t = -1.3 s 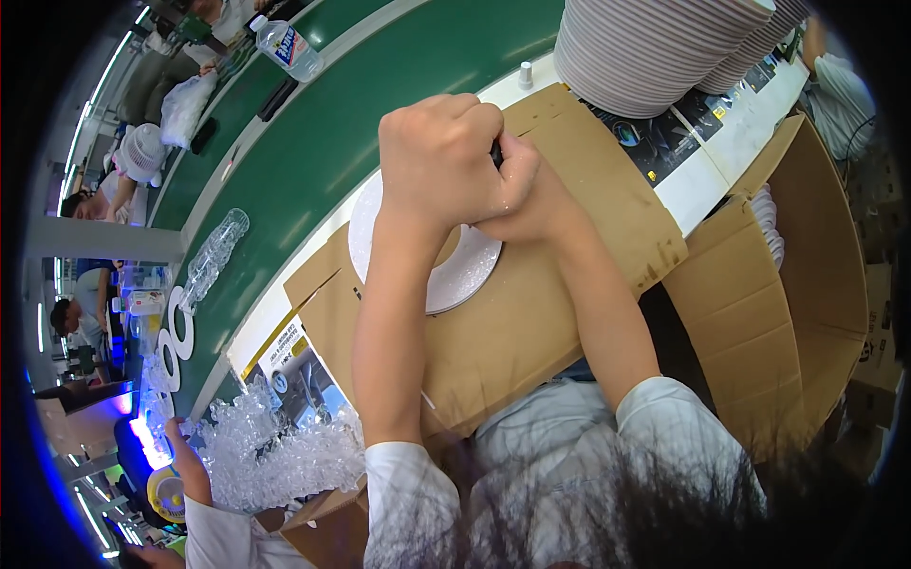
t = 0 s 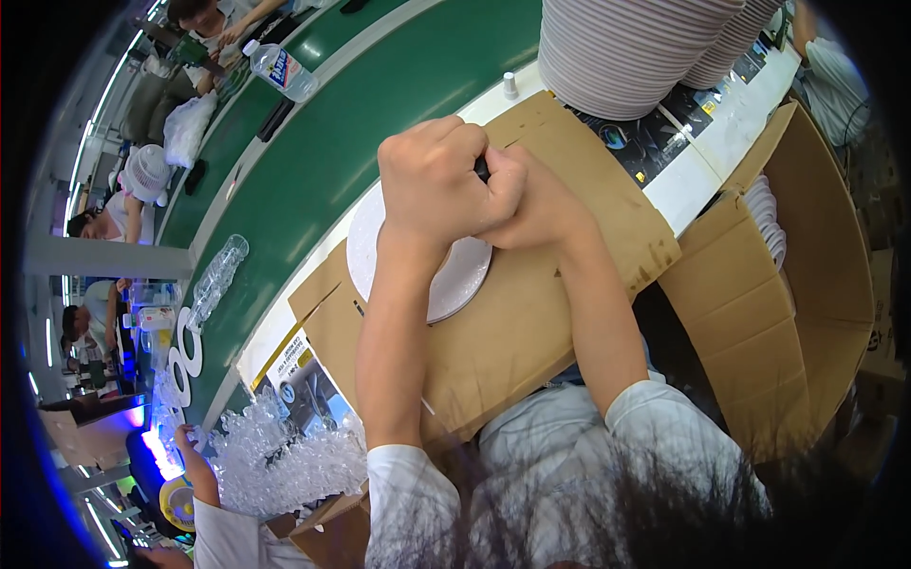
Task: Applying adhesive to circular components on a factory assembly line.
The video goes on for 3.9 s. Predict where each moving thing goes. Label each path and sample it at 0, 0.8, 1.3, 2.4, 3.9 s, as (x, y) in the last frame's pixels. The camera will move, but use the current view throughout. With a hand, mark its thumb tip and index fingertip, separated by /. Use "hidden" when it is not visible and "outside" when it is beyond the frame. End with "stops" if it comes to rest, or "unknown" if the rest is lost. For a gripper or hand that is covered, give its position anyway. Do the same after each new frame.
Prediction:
black glue bottle: (481, 169) (463, 175) (466, 173) (468, 166) (480, 136)
right hand: (468, 218)/(479, 203) (456, 237)/(452, 210) (456, 234)/(460, 212) (445, 201)/(457, 175) (444, 151)/(457, 156)

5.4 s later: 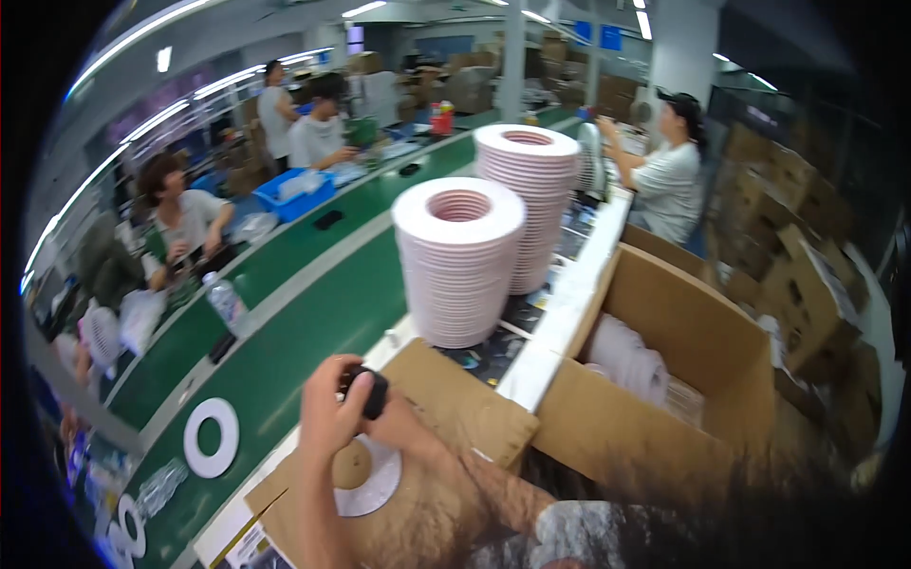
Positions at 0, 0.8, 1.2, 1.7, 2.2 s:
black glue bottle: (364, 394) (384, 379) (383, 381) (381, 381) (393, 380)
left hand: (361, 376)/(357, 362) (378, 351)/(374, 369) (370, 358)/(368, 371) (369, 360)/(367, 372) (377, 361)/(374, 375)
right hand: (344, 411)/(349, 392) (368, 403)/(365, 390) (368, 404)/(370, 399) (365, 405)/(374, 402) (376, 404)/(376, 398)

